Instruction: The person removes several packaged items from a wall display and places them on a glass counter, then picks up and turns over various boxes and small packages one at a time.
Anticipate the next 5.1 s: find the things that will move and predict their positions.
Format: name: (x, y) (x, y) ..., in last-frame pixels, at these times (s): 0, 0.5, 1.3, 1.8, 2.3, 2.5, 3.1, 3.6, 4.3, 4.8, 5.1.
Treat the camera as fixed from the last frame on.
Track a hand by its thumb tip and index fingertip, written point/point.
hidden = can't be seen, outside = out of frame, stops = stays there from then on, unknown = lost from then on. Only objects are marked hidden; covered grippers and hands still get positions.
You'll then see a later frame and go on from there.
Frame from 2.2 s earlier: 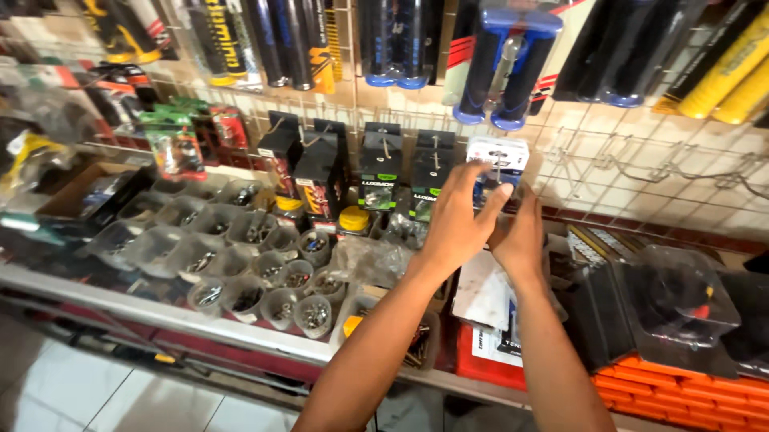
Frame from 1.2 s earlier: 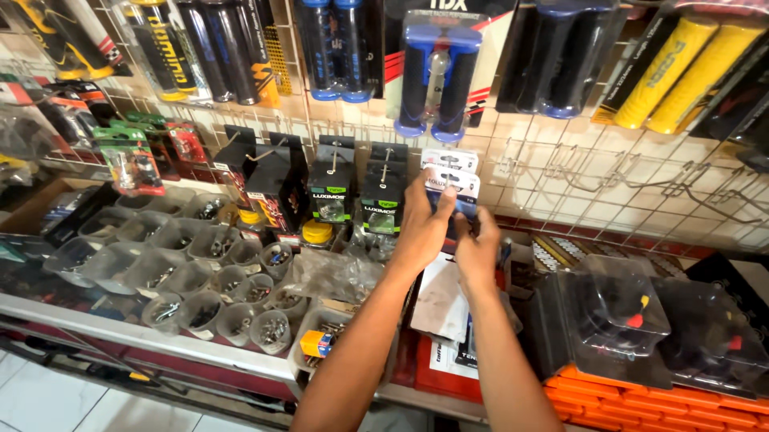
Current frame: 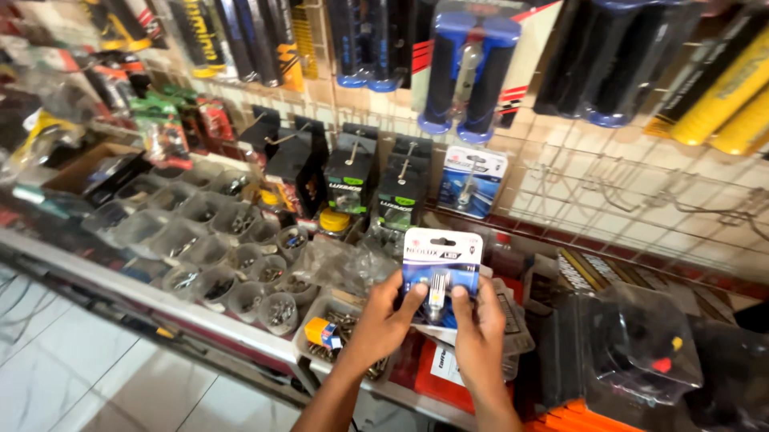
blue and white Neolux LED bulb pack: (440, 278) (411, 333) outside hidden hidden hidden hidden hidden hidden hidden hidden
left hand: (424, 286)/(432, 278) (390, 330)/(402, 336) outside outside unknown
right hand: (458, 288)/(453, 278) (426, 339)/(418, 327) outside outside outside outside outside unknown

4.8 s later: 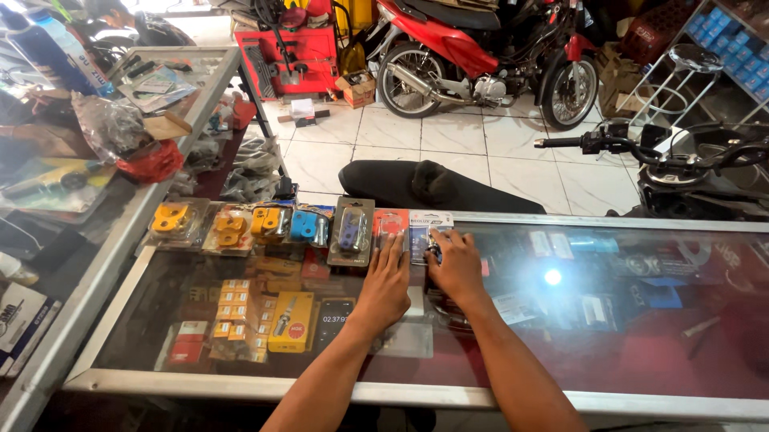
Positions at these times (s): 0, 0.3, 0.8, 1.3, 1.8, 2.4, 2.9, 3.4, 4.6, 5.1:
blue and white Neolux LED bulb pack: (430, 238) (429, 238) (428, 243) (410, 198) stops
left hand: (395, 287)/(403, 249) (398, 289)/(404, 249) (406, 290)/(409, 253) (419, 273)/(428, 239) (484, 339)/(505, 308) outside outside unknown
right hand: (428, 255)/(431, 229) (426, 254)/(431, 231) (431, 258)/(437, 232) (433, 270)/(439, 241) (492, 343)/(513, 319) outside outside unknown

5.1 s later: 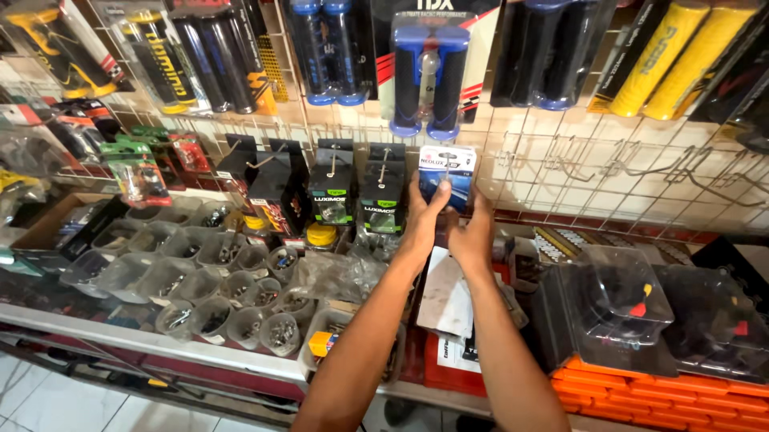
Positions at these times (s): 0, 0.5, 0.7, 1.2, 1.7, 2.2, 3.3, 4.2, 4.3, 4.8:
blue and white Neolux LED bulb pack: (446, 179) (457, 197) (458, 208) (466, 222) (457, 280) (480, 366) outside hidden hidden hidden
left hand: (445, 183)/(422, 170) (455, 187)/(427, 182) (457, 185)/(445, 190) (462, 196)/(459, 196) (438, 276)/(443, 273) (452, 359)/(463, 364) outside unknown
right hand: (452, 208)/(470, 182) (469, 217)/(481, 192) (471, 226)/(484, 200) (478, 238)/(490, 215) (468, 286)/(464, 271) (486, 357)/(475, 344) outside outside outside unknown

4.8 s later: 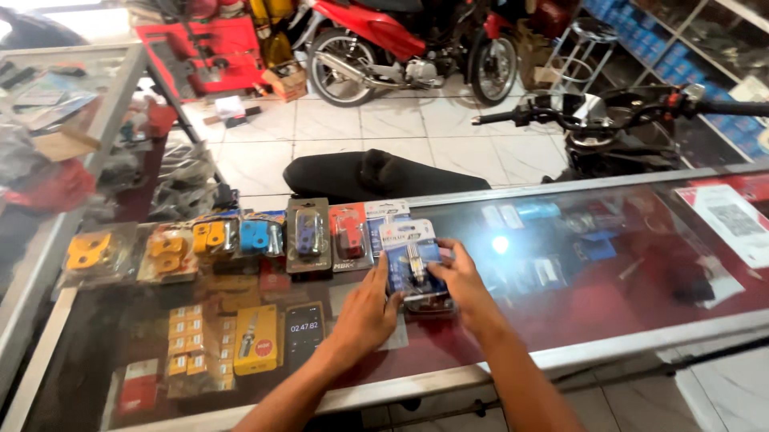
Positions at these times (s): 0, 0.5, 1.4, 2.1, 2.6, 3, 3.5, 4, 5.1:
blue and white Neolux LED bulb pack: (413, 259) (393, 243) (391, 246) (387, 249) (380, 246) (377, 221) (377, 221) (377, 221) hidden
left hand: (403, 294)/(382, 251) (383, 269)/(373, 241) (393, 272)/(383, 243) (390, 274)/(381, 248) (389, 270)/(382, 239) (403, 267)/(401, 236) (424, 299)/(436, 255) (494, 372)/(519, 333) outside
right hand: (433, 264)/(433, 245) (406, 235)/(411, 226) (406, 240)/(408, 231) (411, 236)/(427, 223) (407, 243)/(419, 226) (410, 265)/(418, 233) (439, 294)/(452, 264) (507, 373)/(533, 349) outside

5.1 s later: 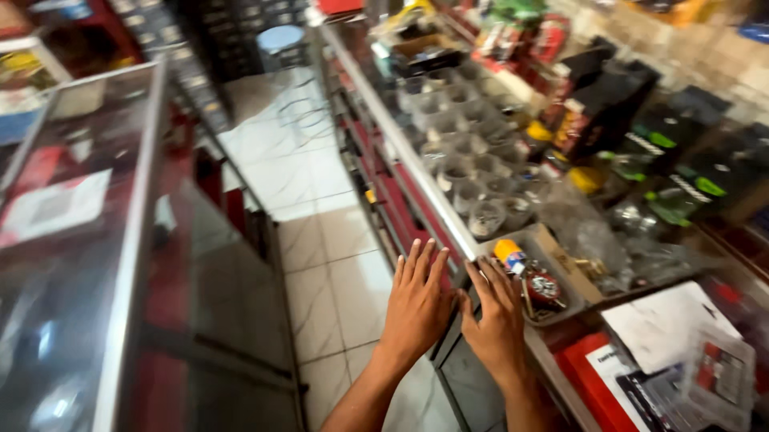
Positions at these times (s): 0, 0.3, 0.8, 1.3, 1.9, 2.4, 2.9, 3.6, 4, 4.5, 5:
blue and white Neolux LED bulb pack: hidden outside outside outside outside outside outside outside outside (746, 271) (640, 267)
left hand: (452, 293)/(443, 252) (482, 278)/(480, 238) (537, 295)/(551, 247) (656, 310)/(695, 257) outside outside outside outside outside outside (649, 229)/(658, 236)
right hand: (462, 292)/(470, 259) (493, 279)/(505, 251) (557, 294)/(581, 271) (687, 314)/(721, 292) outside outside outside outside outside outside (678, 265)/(668, 259)

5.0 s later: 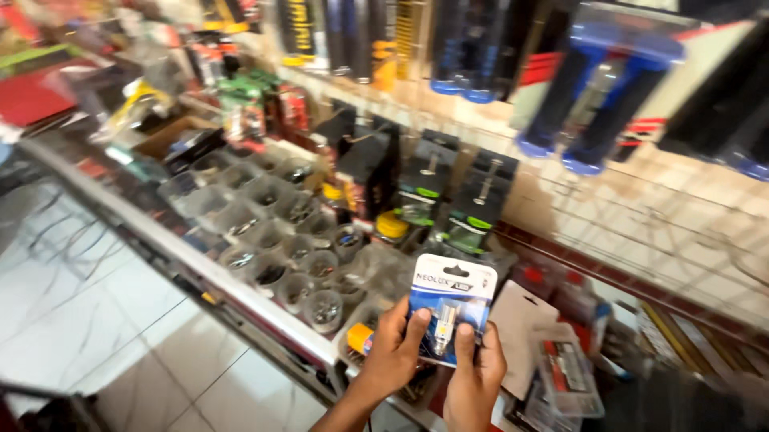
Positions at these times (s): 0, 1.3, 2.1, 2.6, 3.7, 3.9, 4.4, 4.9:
blue and white Neolux LED bulb pack: (449, 310) outside outside outside hidden hidden hidden hidden
left hand: (427, 308)/(439, 303) outside outside unknown
right hand: (466, 323)/(458, 316) outside outside outside unknown

